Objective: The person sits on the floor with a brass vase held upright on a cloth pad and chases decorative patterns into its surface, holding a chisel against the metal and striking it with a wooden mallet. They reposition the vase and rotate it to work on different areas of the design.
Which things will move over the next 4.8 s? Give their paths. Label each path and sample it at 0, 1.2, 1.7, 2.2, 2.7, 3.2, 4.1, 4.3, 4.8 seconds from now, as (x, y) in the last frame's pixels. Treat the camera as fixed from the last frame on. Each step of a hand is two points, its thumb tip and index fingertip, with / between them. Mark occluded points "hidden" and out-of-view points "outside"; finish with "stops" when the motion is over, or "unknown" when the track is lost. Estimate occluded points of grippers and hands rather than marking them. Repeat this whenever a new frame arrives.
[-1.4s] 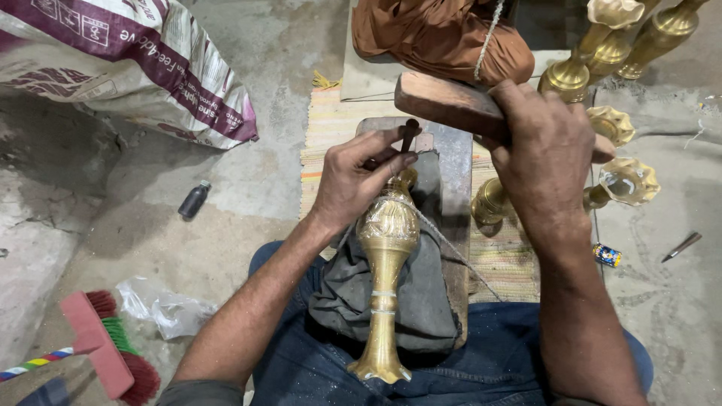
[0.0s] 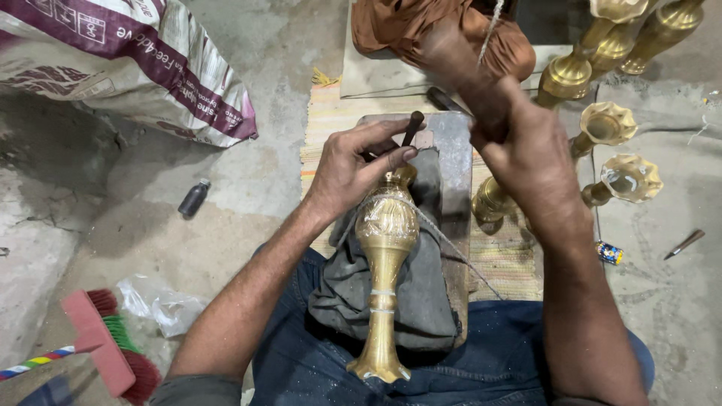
wooden mallet: (476, 90) (475, 98) (450, 118) (419, 153) (467, 115) (508, 111) (487, 122) (483, 123) (484, 101)
dark metal chisel: (410, 134) (409, 134) (399, 140) (366, 134) (400, 141) (404, 138) stops
left hand: (410, 156)/(410, 127) (408, 156)/(415, 126) (395, 159)/(404, 130) (373, 153)/(372, 124) (402, 161)/(400, 126) stops
right hand: (486, 135)/(493, 115) (481, 137)/(488, 109) (457, 144)/(467, 123) (399, 172)/(407, 178) (451, 145)/(465, 115) (504, 119)/(515, 95) (485, 133)/(496, 107) (485, 135)/(495, 109) (482, 138)/(493, 116)

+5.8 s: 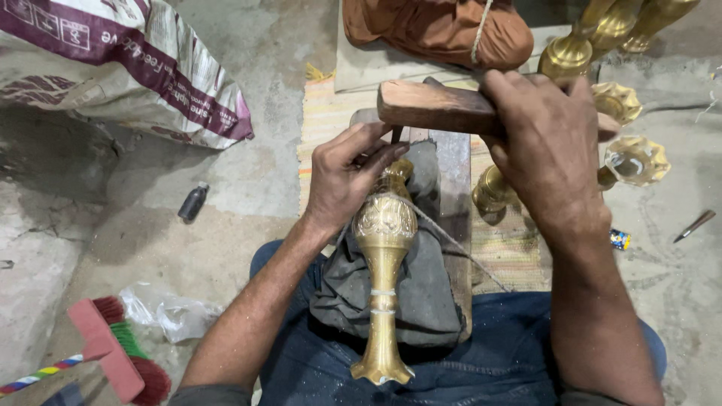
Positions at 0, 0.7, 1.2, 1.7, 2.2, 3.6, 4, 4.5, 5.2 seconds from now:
wooden mallet: (483, 113) (487, 109) (476, 92) (459, 115) (417, 146) (496, 67) (480, 109) (478, 91) (481, 97)
dark metal chisel: (396, 136) (395, 133) (395, 129) (388, 136) (357, 129) (399, 129) (399, 132) (401, 127) (391, 126)
left hand: (402, 153)/(397, 122) (401, 154)/(397, 119) (397, 150)/(395, 114) (392, 155)/(391, 119) (368, 145)/(365, 113) (403, 150)/(398, 115) (405, 151)/(402, 119) (403, 150)/(404, 113) (395, 147)/(389, 116)
right hand: (484, 122)/(496, 93) (487, 114)/(496, 91) (471, 117)/(493, 98) (462, 134)/(478, 108) (396, 168)/(397, 174) (478, 106)/(506, 92) (485, 125)/(495, 96) (484, 120)/(492, 91) (478, 116)/(493, 93)

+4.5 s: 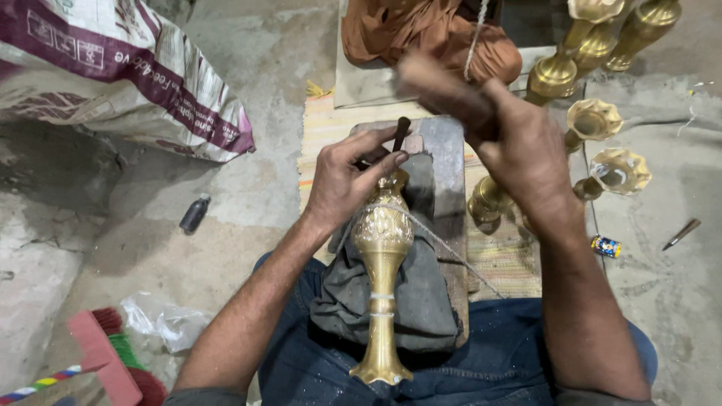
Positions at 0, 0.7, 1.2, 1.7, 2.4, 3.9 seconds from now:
wooden mallet: (468, 107) (471, 113) (472, 121) (468, 118) (427, 124) (472, 109)
dark metal chisel: (398, 140) (389, 139) (394, 149) (398, 144) (356, 138) (395, 143)
left hand: (401, 161)/(401, 128) (393, 158)/(387, 130) (399, 164)/(396, 133) (400, 166)/(398, 135) (370, 154)/(369, 127) (397, 162)/(394, 131)
right hand: (475, 133)/(481, 108) (469, 130)/(482, 110) (470, 137)/(478, 111) (474, 127)/(479, 106) (413, 156)/(426, 135) (476, 134)/(482, 113)

